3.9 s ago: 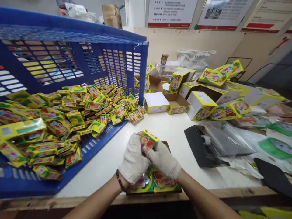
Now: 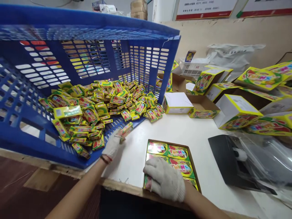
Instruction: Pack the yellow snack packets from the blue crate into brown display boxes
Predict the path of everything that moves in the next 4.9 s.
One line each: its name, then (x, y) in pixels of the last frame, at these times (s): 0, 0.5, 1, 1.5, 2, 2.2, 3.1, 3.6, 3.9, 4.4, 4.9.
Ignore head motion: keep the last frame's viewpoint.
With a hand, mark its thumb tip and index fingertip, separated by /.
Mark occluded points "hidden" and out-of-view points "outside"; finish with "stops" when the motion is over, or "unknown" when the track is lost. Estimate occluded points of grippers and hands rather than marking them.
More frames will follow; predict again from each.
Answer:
yellow snack packet: (125, 130) (156, 155) (152, 160) (156, 161) (156, 161) (156, 161) (156, 161) (156, 161) (156, 161) (156, 161) hidden
yellow snack packet: hidden hidden hidden (135, 138) (154, 145) (152, 146) (154, 147) (155, 146) (154, 147) hidden hidden
small stack of yellow snack packets: hidden hidden hidden hidden (115, 149) (117, 152) (143, 132) (147, 133) (142, 133) (142, 133) (167, 140)
yellow snack packet: hidden hidden hidden (117, 160) (111, 161) stops
left hand: (124, 130)/(124, 132) (119, 137)/(119, 136) (101, 132)/(103, 134) (126, 138)/(127, 137) (138, 142)/(137, 135) (123, 146)/(119, 139) (141, 131)/(147, 129) (146, 132)/(148, 128) (141, 131)/(146, 130) (139, 131)/(146, 129) unknown
right hand: (146, 178)/(145, 172) (159, 148)/(155, 149) (154, 155)/(153, 157) (161, 141)/(157, 138) (159, 140)/(155, 138) (156, 141)/(151, 140) (156, 148)/(151, 143) (161, 142)/(155, 140) (157, 140)/(154, 142) (151, 151)/(149, 140) (169, 146)/(162, 137)

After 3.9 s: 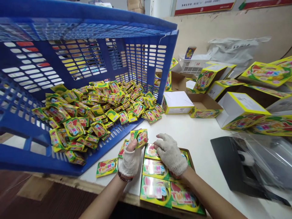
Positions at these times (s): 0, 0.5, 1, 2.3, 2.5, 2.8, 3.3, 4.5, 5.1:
small stack of yellow snack packets: (139, 137) (139, 138) (166, 145) (159, 149) (170, 156) (156, 152) (156, 152) hidden hidden
yellow snack packet: (107, 167) (107, 167) (107, 167) (107, 167) (107, 167) (107, 167) (114, 165) (161, 150) hidden
right hand: (156, 144)/(152, 145) (149, 157)/(147, 144) (166, 155)/(159, 143) (177, 184)/(172, 176) (192, 170)/(185, 154) (187, 158)/(180, 158) (181, 172)/(174, 163) (175, 150)/(168, 145) (170, 152)/(167, 146)

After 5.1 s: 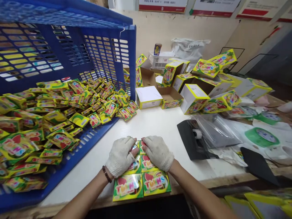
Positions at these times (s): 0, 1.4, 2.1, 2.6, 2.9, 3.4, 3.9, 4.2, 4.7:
clear plastic cover sheet: hidden (211, 122) (140, 167) stops
left hand: (139, 148)/(138, 142) (101, 133)/(109, 127) (122, 144)/(125, 143) (159, 153)/(158, 144) (163, 163)/(163, 145) (164, 162)/(162, 144) (164, 162)/(162, 144) (167, 169)/(162, 144) (160, 156)/(163, 144)
right hand: (143, 146)/(141, 140) (227, 131)/(221, 124) (155, 139)/(153, 140) (160, 147)/(157, 140) (177, 188)/(172, 178) (209, 145)/(205, 147) (216, 164)/(217, 171) (190, 167)/(195, 173) (162, 161)/(165, 160)

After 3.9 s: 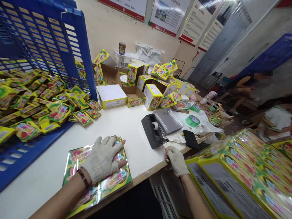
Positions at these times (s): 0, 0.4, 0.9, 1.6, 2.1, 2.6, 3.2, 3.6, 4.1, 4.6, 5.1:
clear plastic cover sheet: (97, 176) (99, 175) (99, 175) (97, 172) (86, 173) (77, 179) (94, 171) (98, 173) stops
left hand: (125, 160)/(124, 143) (127, 165)/(124, 143) (121, 155)/(125, 142) (97, 202)/(114, 186) (54, 171)/(45, 155) (17, 179)/outside (69, 151)/(61, 138) (75, 153)/(75, 148) (119, 151)/(122, 143) (121, 157)/(125, 143) (122, 155)/(125, 141)
right hand: (166, 147)/(167, 153) (145, 156)/(150, 160) (124, 159)/(128, 157) (154, 141)/(155, 145) (123, 159)/(120, 152) (125, 151)/(122, 152) (128, 146)/(129, 153) (123, 150)/(127, 156) (124, 153)/(128, 160) (125, 156)/(128, 162) (122, 155)/(125, 161)

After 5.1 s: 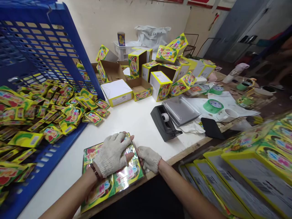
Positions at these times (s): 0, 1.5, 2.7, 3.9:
brown display box with yellow printed sides: (112, 170) (119, 141) stops
clear plastic cover sheet: (112, 170) (118, 139) stops
left hand: (132, 151)/(133, 137) (114, 165)/(121, 163) (120, 158)/(122, 162) (124, 157)/(123, 156)
right hand: (132, 150)/(136, 155) (146, 156)/(149, 163) (135, 156)/(135, 157) (134, 151)/(143, 135)

